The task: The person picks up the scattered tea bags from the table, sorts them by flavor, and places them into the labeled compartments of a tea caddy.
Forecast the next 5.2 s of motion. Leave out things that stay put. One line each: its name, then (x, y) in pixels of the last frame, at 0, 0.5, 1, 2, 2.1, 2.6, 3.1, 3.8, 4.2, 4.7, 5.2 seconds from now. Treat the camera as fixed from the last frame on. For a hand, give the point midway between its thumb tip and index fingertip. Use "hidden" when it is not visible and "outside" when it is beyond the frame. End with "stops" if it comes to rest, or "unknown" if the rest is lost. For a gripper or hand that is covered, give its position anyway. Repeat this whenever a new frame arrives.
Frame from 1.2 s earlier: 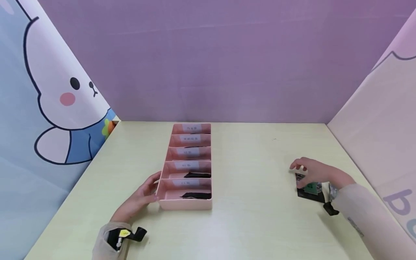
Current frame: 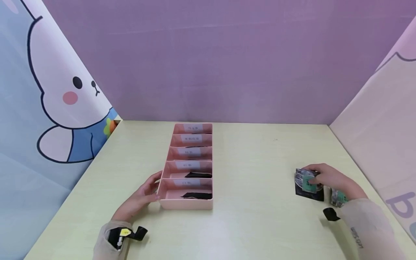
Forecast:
black tea bag with green label: (309, 184) (285, 176) (257, 154) (212, 145) (208, 146) (198, 153) (198, 159) stops
right hand: (304, 177) (286, 165) (262, 146) (216, 140) (212, 143) (202, 152) (199, 162) (200, 160) (211, 158) (238, 159) (271, 158)

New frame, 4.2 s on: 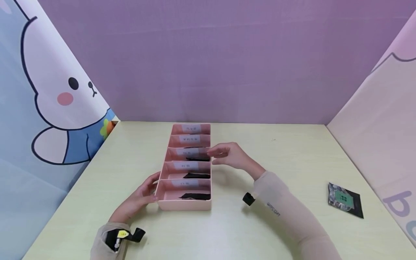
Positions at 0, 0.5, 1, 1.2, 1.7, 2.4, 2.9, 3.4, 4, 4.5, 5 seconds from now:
black tea bag with green label: (345, 199) (345, 199) (345, 199) (345, 199) (345, 199) (341, 199) (335, 197) (309, 183) (284, 170) (259, 159) (236, 151)
right hand: (209, 158) (236, 159) (270, 158) (281, 161) (311, 167) (331, 186) (326, 183) (308, 172) (290, 160) (267, 151) (243, 143)

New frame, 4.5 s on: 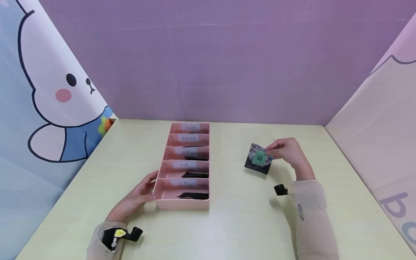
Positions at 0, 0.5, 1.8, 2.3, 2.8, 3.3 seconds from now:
black tea bag with green label: (259, 159) (235, 150) (195, 153) (195, 158) stops
right hand: (266, 151) (242, 143) (200, 150) (197, 160) stops

